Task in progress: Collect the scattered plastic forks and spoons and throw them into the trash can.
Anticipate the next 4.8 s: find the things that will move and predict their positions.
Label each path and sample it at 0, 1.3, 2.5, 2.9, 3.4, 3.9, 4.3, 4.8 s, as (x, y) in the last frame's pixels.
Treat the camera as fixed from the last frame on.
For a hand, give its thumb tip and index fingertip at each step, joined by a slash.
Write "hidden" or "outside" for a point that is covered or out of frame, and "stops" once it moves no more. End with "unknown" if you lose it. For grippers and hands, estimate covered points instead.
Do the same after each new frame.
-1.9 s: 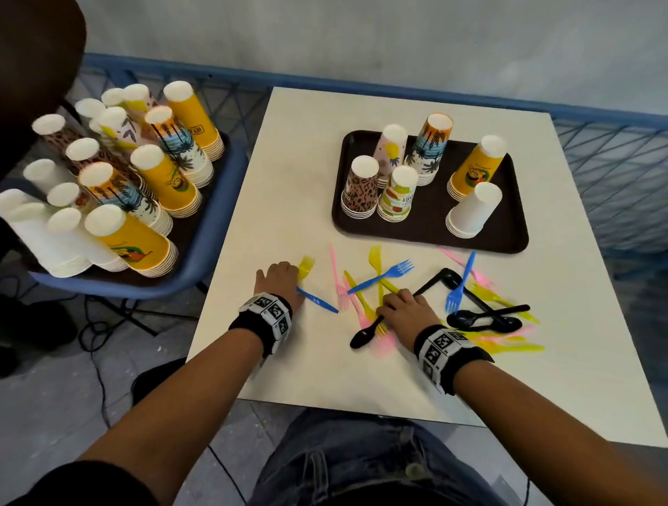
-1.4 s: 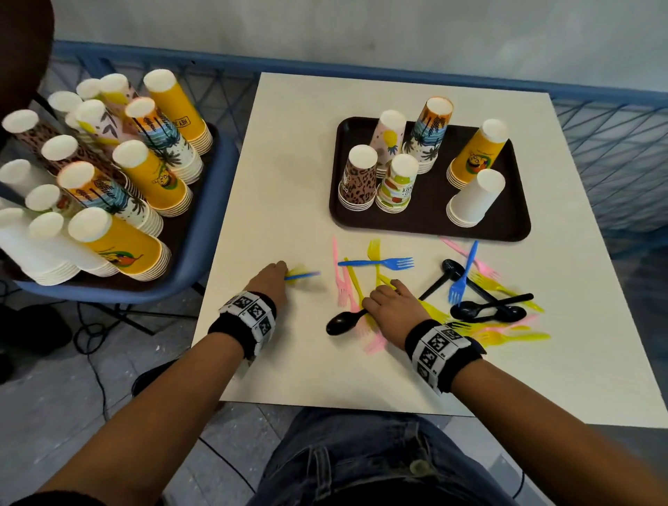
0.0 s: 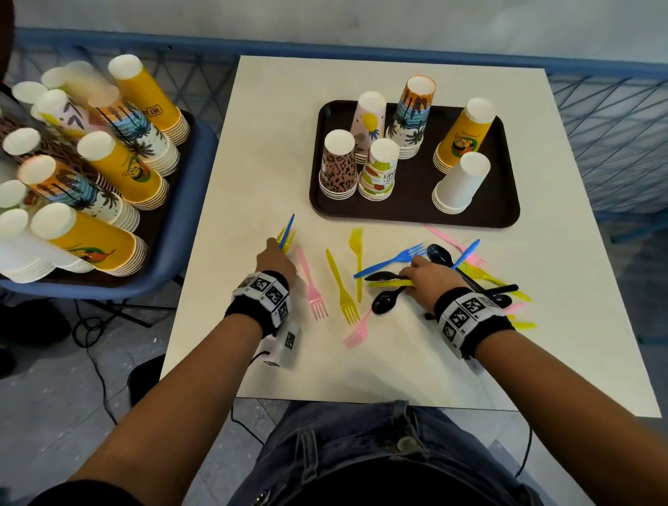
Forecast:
bunch of yellow, blue and pink plastic cutlery: (285, 238) (337, 276) (363, 236) (345, 252) (345, 249) (392, 288) (387, 291) (388, 281)
bunch of black spoons and yellow forks: (438, 282) (450, 285) (461, 281) (451, 277) (462, 282) (472, 313) (474, 321) (471, 319)
left hand: (284, 258)/(277, 253) (331, 277)/(330, 269) (349, 240)/(356, 226) (335, 244)/(330, 243) (327, 247)/(329, 239) (386, 298)/(385, 271) (372, 279)/(375, 275) (373, 269)/(379, 267)
right hand: (409, 285)/(401, 279) (459, 270)/(445, 263) (460, 280)/(461, 272) (463, 268)/(458, 262) (479, 276)/(472, 266) (485, 343)/(482, 314) (499, 331)/(488, 323) (497, 336)/(486, 326)

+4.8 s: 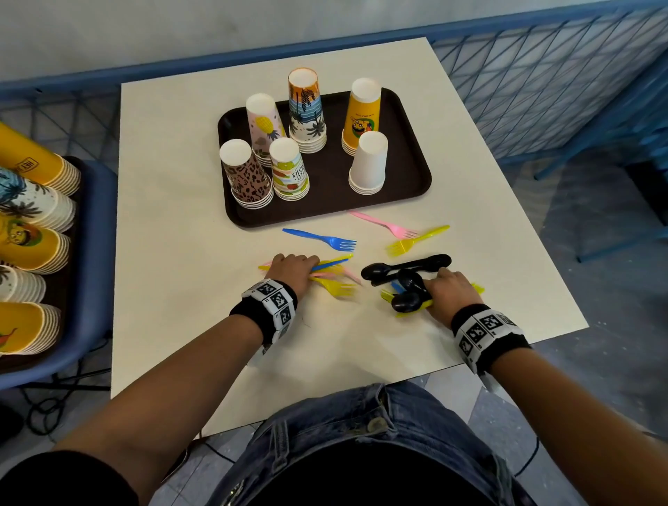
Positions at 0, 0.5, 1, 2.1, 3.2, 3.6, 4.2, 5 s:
bunch of yellow, blue and pink plastic cutlery: (326, 275) (330, 245) (340, 252) (354, 241) (51, 437) outside (132, 475) (158, 449)
bunch of black spoons and yellow forks: (411, 289) (407, 271) (407, 274) (412, 249) (125, 411) outside (148, 443) (169, 441)
left hand: (307, 268)/(314, 264) (315, 243)/(321, 233) (324, 252)/(322, 247) (342, 247)/(338, 239) (21, 492)/(28, 481) outside (127, 498)/(131, 498) (122, 479)/(119, 478)
right hand: (434, 298)/(425, 291) (431, 272)/(419, 265) (436, 267)/(423, 262) (442, 247)/(433, 243) (115, 443)/(125, 426) outside (137, 462)/(149, 452) (137, 446)/(144, 438)

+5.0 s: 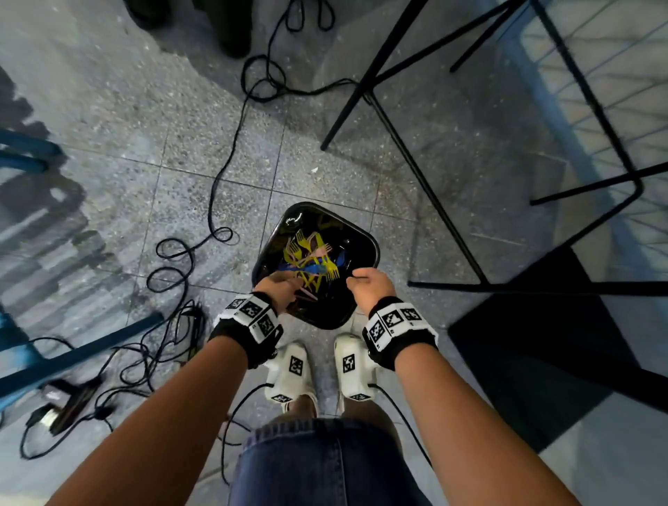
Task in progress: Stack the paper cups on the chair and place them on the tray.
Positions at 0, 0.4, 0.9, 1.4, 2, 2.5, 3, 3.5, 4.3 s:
left hand: (299, 280)/(303, 280) (348, 324)/(350, 308) unknown
right hand: (347, 279)/(351, 275) (402, 329)/(395, 300) unknown

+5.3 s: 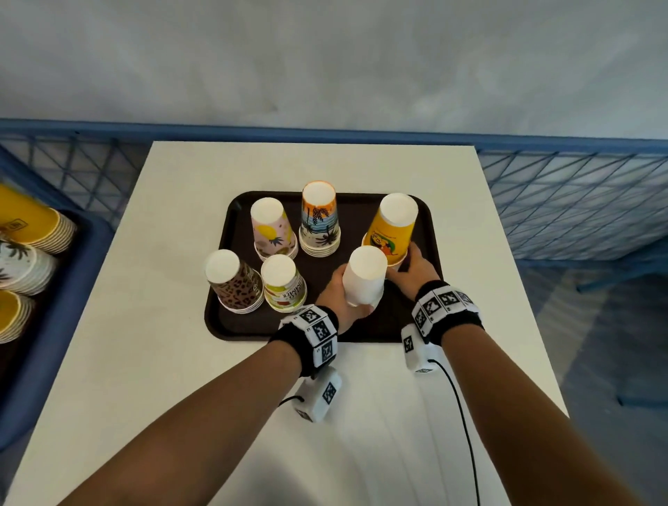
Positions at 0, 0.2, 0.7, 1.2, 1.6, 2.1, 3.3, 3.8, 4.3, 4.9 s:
white paper cup stack: (364, 275) (350, 308) stops
white paper cup stack: outside outside outside outside outside outside (121, 329) (268, 298) (377, 237) (324, 276)
palm beach print cup stack: outside outside outside outside outside outside (270, 303) (450, 246) (521, 208) (340, 166)
left hand: (372, 308)/(343, 265) (354, 320)/(330, 284) (209, 381)/(210, 364) outside outside outside (140, 377)/(119, 314) (304, 335)/(257, 273) (401, 274)/(356, 217) (354, 302)/(308, 257)
right hand: (378, 270)/(403, 244) (397, 295)/(407, 280) (243, 384)/(242, 369) outside outside outside (217, 352)/(260, 302) (387, 285)/(445, 241) (442, 238)/(496, 206) (319, 210)/(347, 166)

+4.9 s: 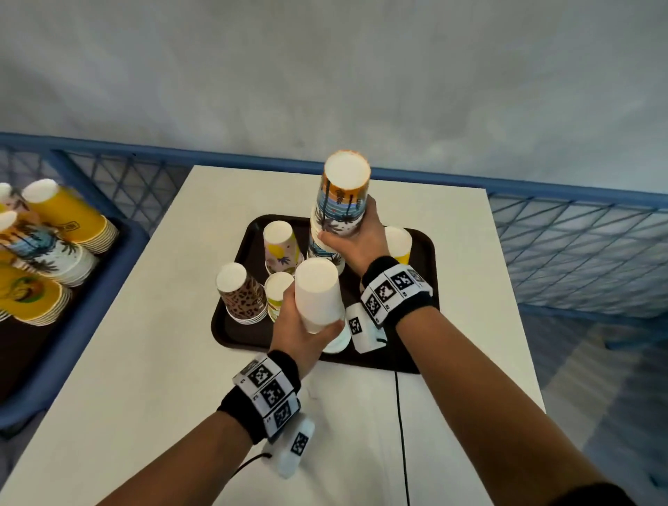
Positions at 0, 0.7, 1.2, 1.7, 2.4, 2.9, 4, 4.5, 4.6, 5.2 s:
palm beach print cup stack: (341, 198) (325, 236) stops
green fruit print cup stack: outside outside outside outside outside outside (31, 328) (203, 327) (218, 327) (256, 270)
yellow cup stack with round logo: (31, 295) (31, 295) (31, 295) (31, 295) (31, 295) (13, 288) (33, 316) (251, 348) (287, 346) (420, 269)
left hand: (344, 322)/(306, 276) (338, 327)/(306, 284) (342, 325)/(309, 288) (239, 376)/(236, 355) outside outside outside/(14, 319) (195, 366)/(203, 314) (212, 365)/(215, 313) (269, 293)/(247, 252)
right hand: (321, 235)/(350, 199) (310, 268)/(339, 243) (356, 332)/(357, 315) (257, 390)/(255, 374) (6, 321)/(27, 288) outside/(16, 265) (8, 355)/(43, 293) (227, 381)/(280, 327) (256, 378)/(307, 326) (371, 283)/(437, 254)

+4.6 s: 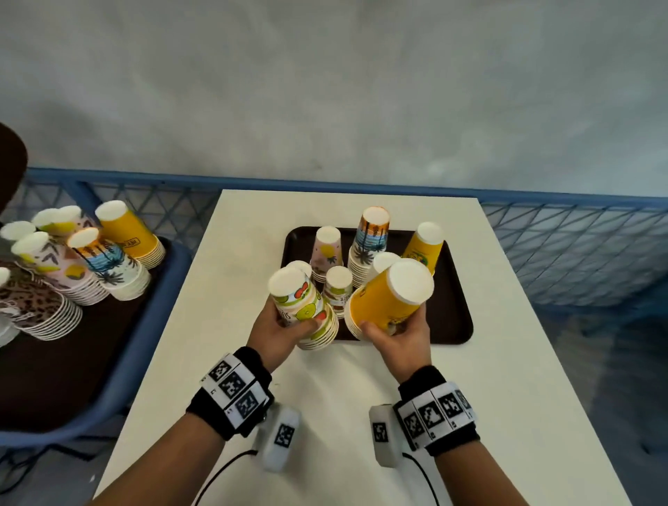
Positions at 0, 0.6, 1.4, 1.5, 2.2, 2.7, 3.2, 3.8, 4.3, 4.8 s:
green fruit print cup stack: (303, 307) (331, 257) (342, 283) (342, 284) (341, 293) stops
yellow cup stack with round logo: (389, 297) (475, 236) (422, 243) (422, 244) (425, 236) stops
white paper cup stack: outside outside outside outside outside outside outside (72, 363) (126, 322) (206, 323)
leopard print cup stack: (37, 304) (37, 304) (37, 304) (37, 304) (37, 304) (37, 304) (37, 304) (37, 304) (71, 310) (86, 311)
left hand: (324, 324)/(307, 291) (345, 274)/(320, 244) (356, 302)/(331, 275) (357, 302)/(331, 278) (317, 351)/(310, 338) (20, 367)/outside outside (7, 334)/outside (74, 310)/(46, 301) (92, 324)/(57, 299)
right hand: (360, 330)/(392, 288) (437, 252)/(475, 232) (405, 266)/(431, 244) (405, 268)/(431, 249) (350, 358)/(344, 351) (133, 348)/(126, 343) (49, 369)/(51, 356) (42, 393)/(61, 343) (78, 348)/(115, 305) (156, 349)/(199, 310)

